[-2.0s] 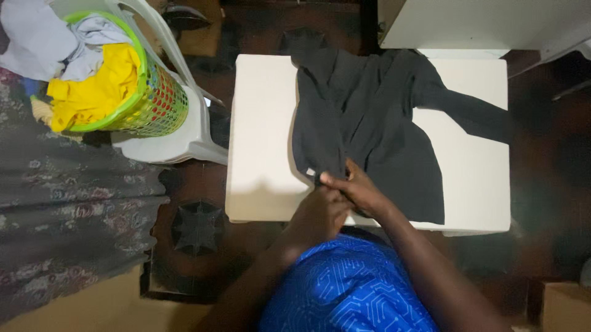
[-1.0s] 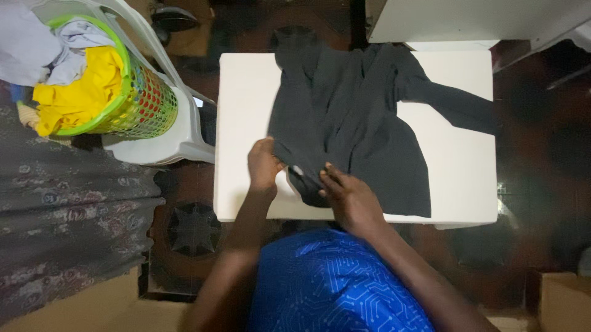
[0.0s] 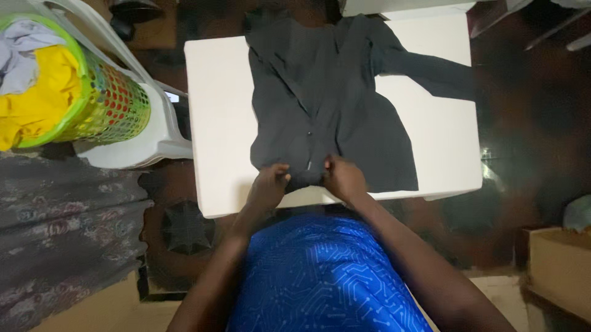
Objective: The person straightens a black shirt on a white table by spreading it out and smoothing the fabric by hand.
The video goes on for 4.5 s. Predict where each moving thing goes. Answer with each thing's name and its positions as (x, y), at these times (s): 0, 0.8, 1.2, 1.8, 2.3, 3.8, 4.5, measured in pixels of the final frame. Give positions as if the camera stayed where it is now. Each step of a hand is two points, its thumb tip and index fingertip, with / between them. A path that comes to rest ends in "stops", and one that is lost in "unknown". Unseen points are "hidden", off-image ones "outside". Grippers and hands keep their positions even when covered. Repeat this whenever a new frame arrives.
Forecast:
left hand: (287, 176)/(284, 165) (326, 203)/(326, 185) (302, 186)/(302, 180) (305, 175)/(305, 172) (310, 139)/(308, 138) (314, 148)/(314, 145) (314, 146)/(311, 142)
right hand: (323, 172)/(326, 164) (364, 166)/(368, 168) (349, 176)/(355, 171) (324, 202)/(325, 196) (323, 131)/(329, 128) (321, 153)/(326, 152) (325, 151)/(318, 152)

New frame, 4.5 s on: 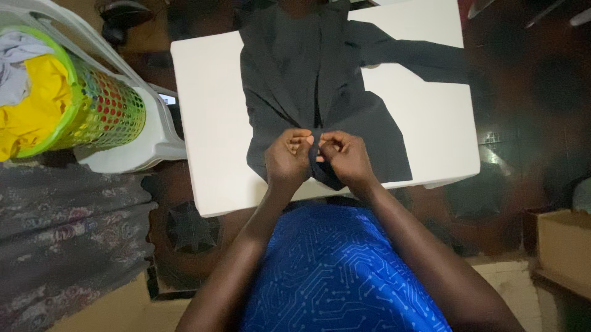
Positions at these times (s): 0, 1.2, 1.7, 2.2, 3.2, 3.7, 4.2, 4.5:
left hand: (309, 137)/(306, 133) (309, 146)/(293, 133) (323, 168)/(310, 157) (315, 169)/(301, 160) (329, 174)/(314, 171) (328, 173)/(315, 166) (312, 138)/(307, 131) (311, 139)/(305, 134)
right hand: (321, 142)/(314, 143) (319, 149)/(318, 152) (312, 153)/(322, 140) (314, 151)/(318, 142) (309, 146)/(319, 142) (321, 139)/(320, 144) (318, 140)/(308, 140) (316, 142)/(308, 141)

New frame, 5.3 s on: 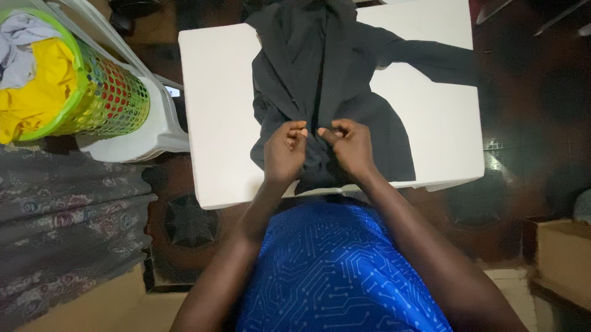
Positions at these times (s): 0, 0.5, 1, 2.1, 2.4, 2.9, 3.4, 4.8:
left hand: (304, 134)/(303, 125) (308, 133)/(304, 131) (309, 131)/(309, 127) (315, 134)/(315, 133) (311, 132)/(314, 135) (313, 139)/(314, 139) (321, 155)/(323, 154) (317, 132)/(311, 135)
right hand: (323, 130)/(331, 139) (323, 131)/(331, 131) (323, 133)/(320, 133) (321, 141)/(322, 137) (318, 141)/(324, 137) (326, 141)/(324, 143) (322, 137)/(333, 120) (324, 132)/(320, 126)

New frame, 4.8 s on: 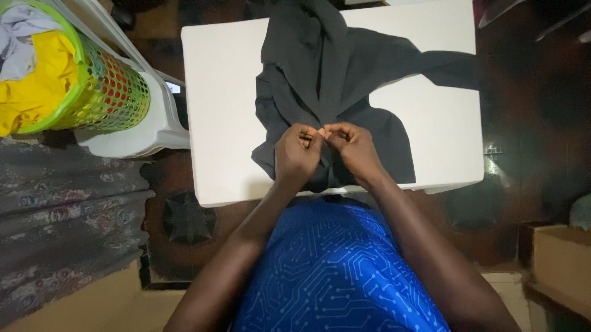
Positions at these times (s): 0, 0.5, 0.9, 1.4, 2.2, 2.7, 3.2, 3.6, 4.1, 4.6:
black button-up shirt: (321, 90) (321, 91) (322, 92) (321, 90) (320, 94) (322, 97) (325, 97) (322, 97) (323, 101) (320, 102)
left hand: (321, 134)/(314, 137) (323, 132)/(316, 136) (321, 134)/(316, 133) (317, 131)/(315, 131) (319, 131)/(317, 135) (321, 150)/(323, 149) (313, 137)/(314, 136) (317, 129)/(304, 130) (316, 128)/(316, 137) (313, 130)/(316, 125)
right hand: (328, 134)/(323, 128) (332, 132)/(336, 130) (329, 136)/(327, 132) (331, 133)/(326, 132) (330, 137)/(328, 137) (325, 132)/(334, 136) (329, 141)/(342, 139) (325, 145)/(329, 127) stops

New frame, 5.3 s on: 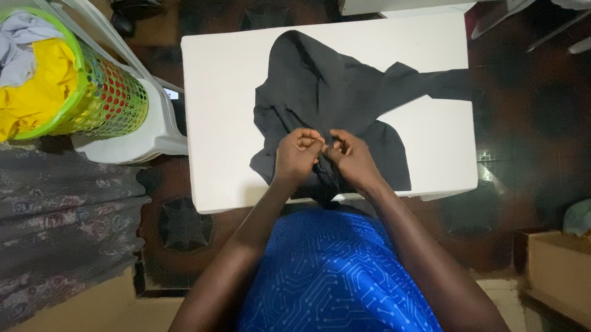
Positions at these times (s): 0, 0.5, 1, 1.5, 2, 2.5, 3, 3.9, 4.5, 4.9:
black button-up shirt: (321, 111) (325, 109) (323, 110) (322, 109) (322, 111) (321, 110) (320, 110) (322, 115) (326, 121) (325, 122)
left hand: (320, 141)/(320, 137) (319, 132)/(316, 131) (317, 135)/(316, 130) (314, 136)/(315, 130) (317, 135)/(315, 131) (322, 133)/(321, 130) (317, 138)/(319, 138) (319, 151)/(320, 150) (341, 177)/(333, 184) (342, 175)/(335, 181)
right hand: (325, 149)/(328, 134) (335, 134)/(341, 131) (328, 139)/(326, 136) (332, 136)/(328, 134) (331, 140)/(326, 136) (329, 140)/(329, 134) (323, 142)/(327, 133) (329, 145)/(326, 148) (319, 162)/(326, 140) (332, 147)/(333, 144)

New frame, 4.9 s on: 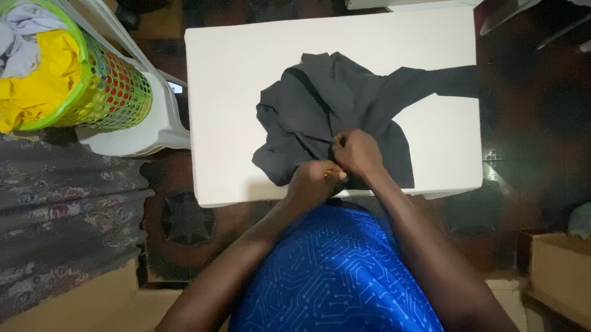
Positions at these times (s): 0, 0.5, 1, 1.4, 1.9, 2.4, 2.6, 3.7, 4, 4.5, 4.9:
black button-up shirt: (329, 120) (329, 118) (337, 113) stops
left hand: (345, 174)/(338, 179) (323, 147)/(322, 137) (342, 124)/(329, 118) (338, 130)/(331, 129) (329, 133)/(327, 128) (336, 134)/(333, 127) (335, 133)/(335, 128) (333, 133)/(332, 131) (335, 132)/(334, 127) (337, 131)/(337, 131) (332, 135)/(338, 138)
right hand: (335, 145)/(336, 143) (335, 140)/(336, 134) (339, 139)/(334, 133) (340, 137)/(332, 129) (352, 136)/(360, 120) (343, 139)/(345, 141) (345, 135)/(343, 137) (344, 136)/(342, 132) (344, 137)/(345, 133) (340, 141)/(344, 133) (342, 143)/(344, 134)

